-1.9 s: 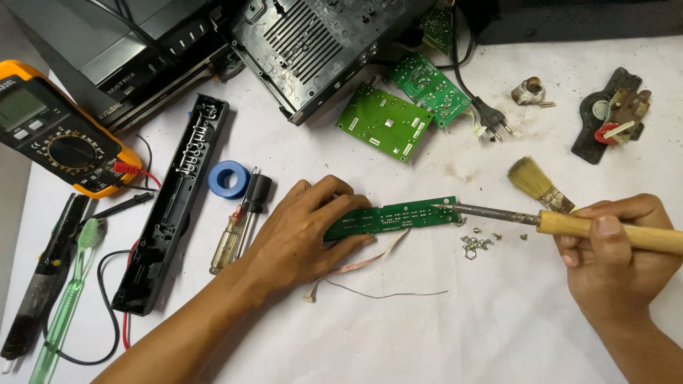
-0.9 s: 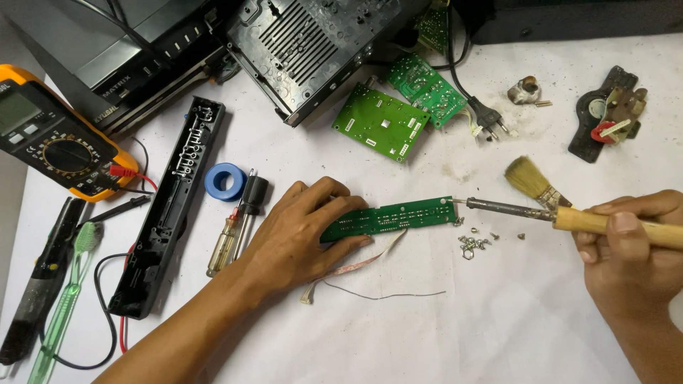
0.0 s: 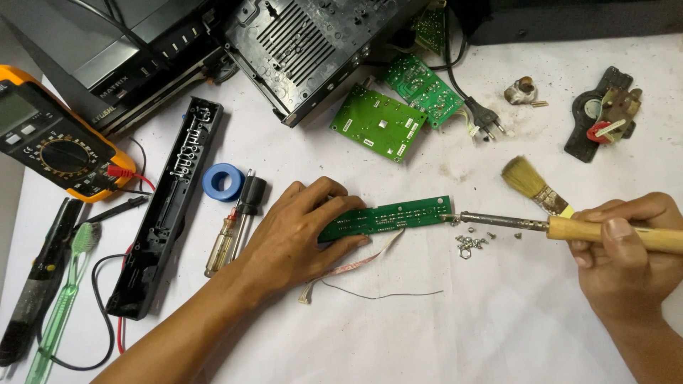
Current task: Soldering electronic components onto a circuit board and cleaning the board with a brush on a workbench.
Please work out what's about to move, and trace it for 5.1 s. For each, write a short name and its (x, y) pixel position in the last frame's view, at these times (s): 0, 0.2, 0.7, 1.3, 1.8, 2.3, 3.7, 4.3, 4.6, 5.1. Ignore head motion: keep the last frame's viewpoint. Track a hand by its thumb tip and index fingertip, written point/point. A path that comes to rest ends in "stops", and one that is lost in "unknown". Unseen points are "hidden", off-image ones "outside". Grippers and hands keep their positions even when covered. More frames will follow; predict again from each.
thin solder wire: (380, 297) (380, 297) (380, 297) (380, 297) (380, 297) (380, 297) (414, 302) (404, 242) (403, 238) (401, 232)
left hand: (367, 239)/(365, 205) (367, 238)/(365, 206) (366, 239)/(365, 206) (366, 238)/(364, 206) (368, 239)/(365, 205) (367, 239)/(366, 205) (388, 290)/(393, 297) (385, 248)/(383, 235) (372, 232)/(368, 216) (364, 221)/(364, 214)
right hand: (610, 221)/(604, 226) (618, 218)/(611, 223) (619, 214)/(611, 219) (617, 214)/(612, 219) (617, 215)/(612, 220) (617, 215)/(608, 222) (621, 216)/(612, 221) (613, 216)/(604, 221) (613, 218)/(606, 222) (604, 208)/(604, 219)

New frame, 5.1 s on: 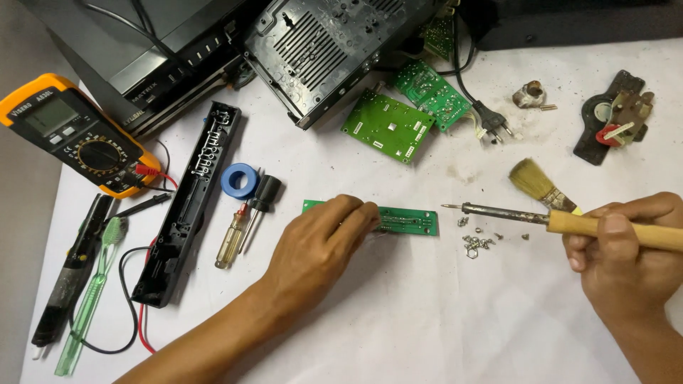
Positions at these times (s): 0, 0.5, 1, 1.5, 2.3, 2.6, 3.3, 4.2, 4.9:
wooden-handled soldering iron: (565, 223) (557, 233) (551, 231) stops
left hand: (372, 219)/(372, 212) (388, 235)/(390, 224) (386, 229)/(385, 225) stops
right hand: (611, 210)/(613, 222) (597, 212)/(608, 230) (588, 211)/(601, 231) (588, 212)/(599, 231) (585, 211)/(596, 230) stops

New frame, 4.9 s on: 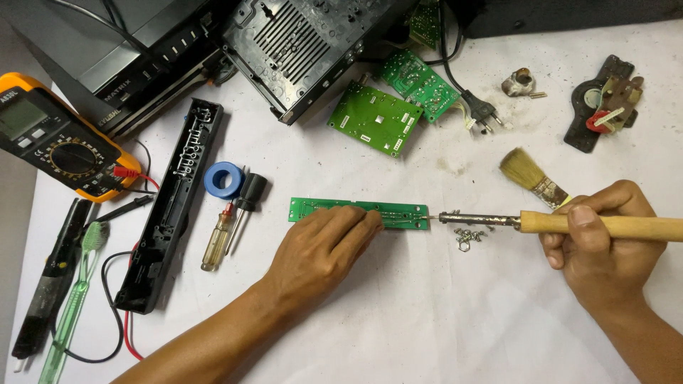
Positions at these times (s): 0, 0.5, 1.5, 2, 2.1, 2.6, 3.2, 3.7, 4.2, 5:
wooden-handled soldering iron: (539, 222) (540, 222) (548, 217) (540, 222) (540, 221) (550, 215) outside (621, 115) (618, 115) (612, 116)
long narrow green circuit board: (362, 208) (362, 208) (362, 208) (362, 208) (362, 208) (362, 208) (362, 208) (362, 208) (362, 219) (387, 225)
thin solder wire: (393, 220) (394, 220) (423, 286) (423, 286) (423, 286) (423, 287) (423, 294) (387, 293) stops
left hand: (374, 223)/(375, 216) (375, 223)/(377, 217) (403, 286)/(406, 281) (402, 285)/(401, 282) (403, 286)/(399, 283) (402, 288)/(397, 286) (407, 292)/(397, 297) (331, 216)/(324, 187) (327, 244)/(326, 210) (356, 245)/(357, 214)
right hand: (578, 202)/(585, 217) (579, 201)/(586, 217) (593, 196)/(598, 215) (580, 200)/(588, 216) (580, 200)/(588, 216) (592, 193)/(598, 211) outside (649, 112)/(668, 118) (643, 114)/(661, 118) (640, 116)/(658, 119)

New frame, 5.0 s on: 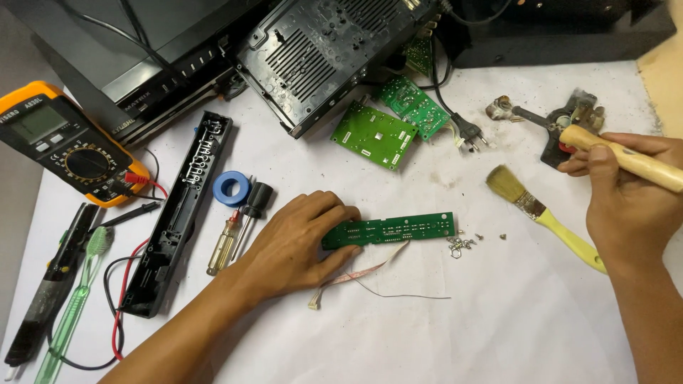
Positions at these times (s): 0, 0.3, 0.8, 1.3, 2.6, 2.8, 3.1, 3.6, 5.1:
wooden-handled soldering iron: (581, 139) (611, 149) (524, 221) (509, 239) (583, 189) (571, 192) (548, 208) (532, 214) (486, 234)
left hand: (359, 249)/(360, 221) (358, 252)/(361, 222) (358, 251)/(353, 225) (359, 248)/(352, 226) (357, 248)/(369, 229) (357, 247)/(365, 232) (357, 247)/(367, 230) (357, 249)/(369, 214) (356, 249)/(343, 220)
right hand: (604, 139)/(618, 142) (653, 169)/(634, 153) (561, 222)/(559, 219) (543, 236)/(544, 240) (589, 223)/(589, 221) (597, 207)/(591, 203) (587, 218)/(571, 208) (574, 214)/(559, 215) (516, 222)/(516, 231)

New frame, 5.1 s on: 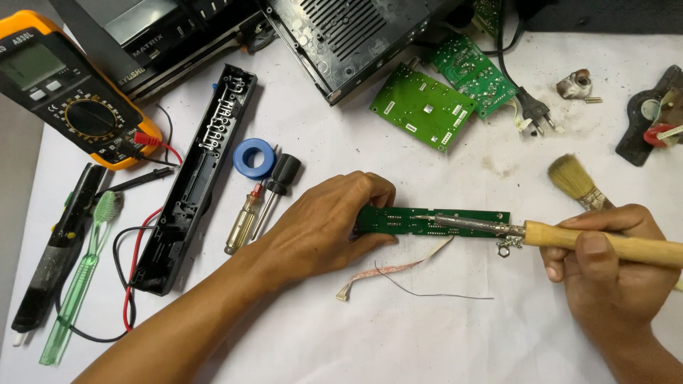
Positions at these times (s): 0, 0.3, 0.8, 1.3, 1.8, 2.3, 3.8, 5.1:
wooden-handled soldering iron: (542, 235) (541, 235) (541, 236) (543, 236) (548, 234) (539, 240) (532, 242) (524, 234)
long narrow green circuit board: (432, 223) (432, 222) (431, 222) (431, 222) (425, 229) (417, 246) (415, 248) (414, 264)
left hand: (393, 240)/(383, 208) (393, 240)/(383, 207) (392, 240)/(385, 207) (394, 236)/(388, 203) (383, 222)/(388, 188) (365, 215)/(366, 195) (365, 216)/(368, 200) (365, 222)/(376, 210)
right hand: (586, 226)/(580, 234) (584, 228)/(580, 234) (584, 231)/(580, 235) (586, 231)/(581, 235) (597, 235)/(588, 235) (584, 238)/(574, 237) (576, 238)/(567, 237) (562, 224)/(553, 219)

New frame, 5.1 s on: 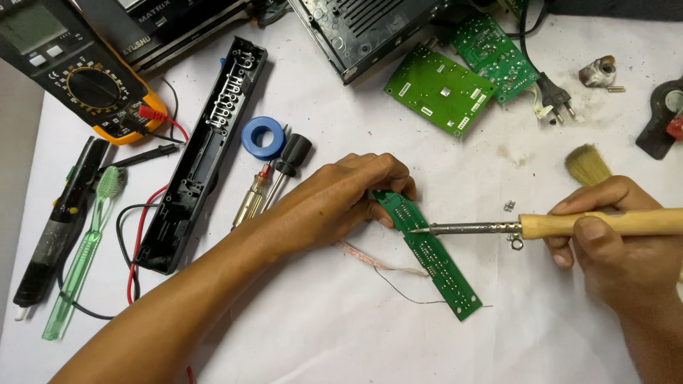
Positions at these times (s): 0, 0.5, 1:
wooden-handled soldering iron: (539, 226) (562, 221) (553, 224)
right hand: (581, 216)/(570, 211) (619, 212)/(601, 208) (604, 215)/(590, 212)

